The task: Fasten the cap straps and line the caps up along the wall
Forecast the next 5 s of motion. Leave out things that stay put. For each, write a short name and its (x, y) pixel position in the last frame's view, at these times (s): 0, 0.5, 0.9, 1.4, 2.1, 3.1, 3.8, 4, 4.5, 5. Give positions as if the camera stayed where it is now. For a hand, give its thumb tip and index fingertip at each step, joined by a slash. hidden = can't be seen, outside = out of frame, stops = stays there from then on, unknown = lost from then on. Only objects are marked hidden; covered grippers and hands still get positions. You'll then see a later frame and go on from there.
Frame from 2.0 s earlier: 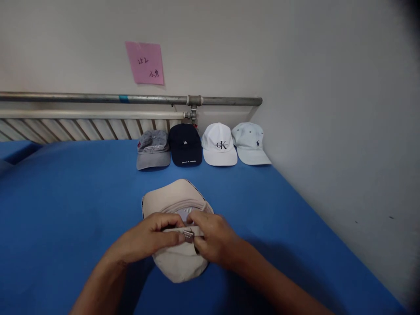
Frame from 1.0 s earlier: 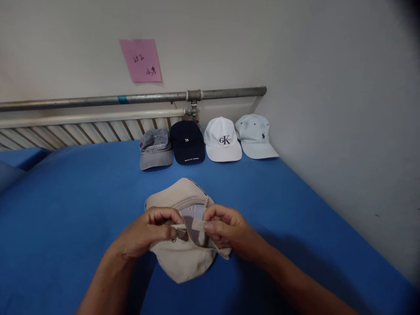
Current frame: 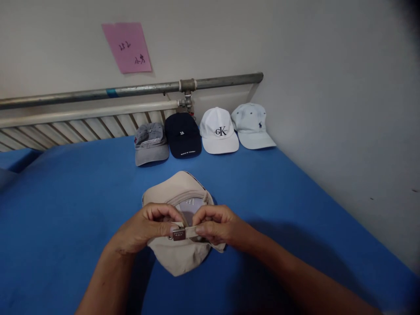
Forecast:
beige baseball cap: (179, 224) (179, 224) (179, 223) (179, 224) (178, 222) (179, 224) (178, 227) (177, 227) (180, 228) (181, 238)
left hand: (182, 229)/(182, 225) (183, 226)/(184, 225) (182, 221)/(182, 220) (183, 218)/(181, 219) (187, 220)/(184, 221) (188, 227)/(186, 227) (171, 233)/(170, 237) (172, 230)/(170, 234) (171, 225)/(170, 230) (162, 227)/(163, 229)
right hand: (195, 231)/(196, 229) (193, 230)/(194, 227) (192, 225)/(194, 225) (193, 223)/(193, 218) (193, 230)/(191, 219) (199, 225)/(194, 220) (215, 221)/(200, 229) (221, 231)/(202, 238) (221, 227)/(209, 235) (221, 223)/(208, 224)

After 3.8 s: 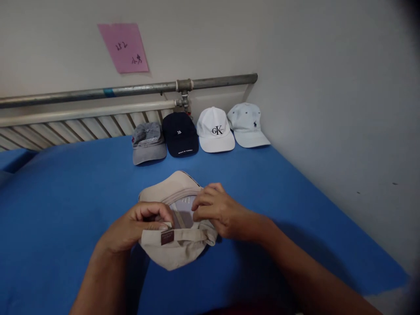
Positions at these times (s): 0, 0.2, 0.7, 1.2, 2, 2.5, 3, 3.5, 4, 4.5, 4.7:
beige baseball cap: (177, 220) (176, 221) (178, 221) (179, 230) (168, 236) (171, 236) (170, 237) (170, 235) stops
left hand: (169, 226)/(169, 229) (170, 222)/(169, 227) (170, 218)/(168, 223) (161, 220)/(162, 222) (163, 218)/(164, 219) (174, 219)/(170, 221) (165, 206)/(167, 224) (172, 227)/(176, 228) (174, 223)/(175, 230) (164, 239)/(168, 232) (169, 230)/(174, 227)
right hand: (212, 215)/(198, 223) (217, 224)/(199, 231) (217, 220)/(205, 227) (217, 216)/(205, 217) (177, 221)/(170, 220) (171, 229)/(173, 225) (170, 232)/(173, 224) (175, 223)/(176, 221) (179, 220)/(177, 220) (178, 217)/(167, 214) (176, 221)/(163, 214)

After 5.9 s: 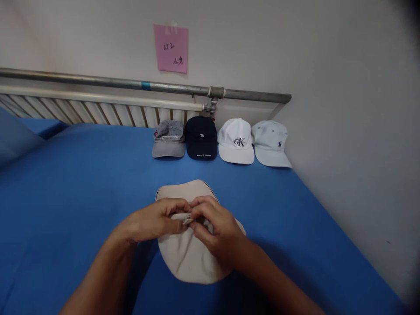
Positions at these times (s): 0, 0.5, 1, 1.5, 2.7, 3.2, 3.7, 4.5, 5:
beige baseball cap: (195, 232) (193, 232) (194, 233) (195, 229) (199, 226) stops
left hand: (191, 227)/(194, 222) (190, 223)/(195, 214) (186, 221)/(194, 209) (189, 213)/(191, 201) (194, 203)/(191, 195) (194, 208)/(192, 198) (192, 215)/(191, 202) (194, 211)/(192, 203) (196, 212)/(192, 203)
right hand: (198, 223)/(190, 222) (196, 227)/(197, 228) (191, 234)/(189, 236) (198, 224)/(197, 228) (199, 214)/(200, 220) (202, 211)/(199, 215) (202, 218)/(198, 217) (204, 215)/(204, 217) (200, 217)/(202, 219)

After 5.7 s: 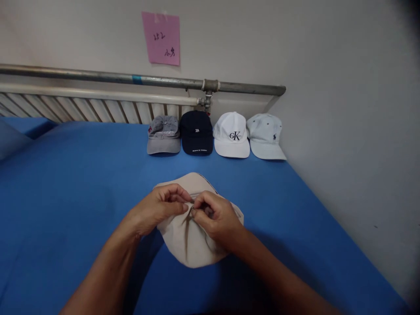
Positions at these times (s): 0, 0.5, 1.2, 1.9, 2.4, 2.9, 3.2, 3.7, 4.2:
beige baseball cap: (196, 220) (195, 220) (195, 223) (198, 220) (195, 218) (196, 228) (193, 226) (195, 227) (222, 241)
left hand: (191, 208)/(188, 200) (189, 201)/(187, 198) (187, 224)/(190, 218) (190, 209)/(187, 199) (187, 202)/(191, 200) (183, 230)/(182, 237) (181, 215)/(180, 223) (207, 216)/(195, 224) (202, 223)/(198, 228)
right hand: (198, 210)/(197, 213) (191, 211)/(191, 209) (188, 230)/(197, 229) (205, 215)/(203, 218) (212, 204)/(207, 211) (224, 209)/(225, 208) (221, 203)/(221, 203) (222, 209)/(221, 206) (250, 206)/(254, 203)

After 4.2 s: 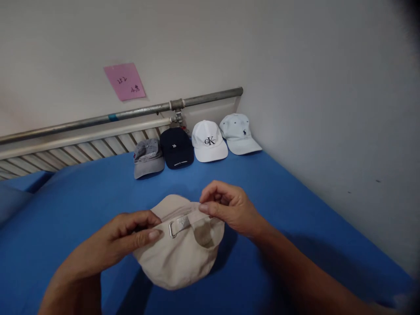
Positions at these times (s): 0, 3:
beige baseball cap: (180, 242) (125, 229)
right hand: (198, 206)/(203, 202) (174, 232)/(170, 232)

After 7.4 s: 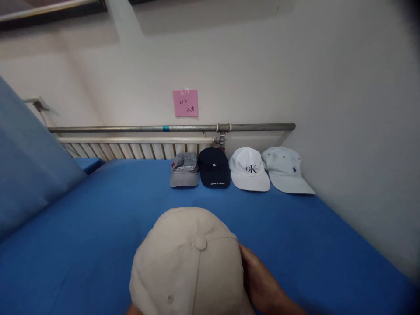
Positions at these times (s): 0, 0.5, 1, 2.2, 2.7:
beige baseball cap: (189, 267) (220, 241) stops
right hand: (228, 241)/(218, 249) (247, 228)/(243, 231) (248, 227)/(244, 233) (250, 227)/(245, 222) (248, 206)/(246, 207)

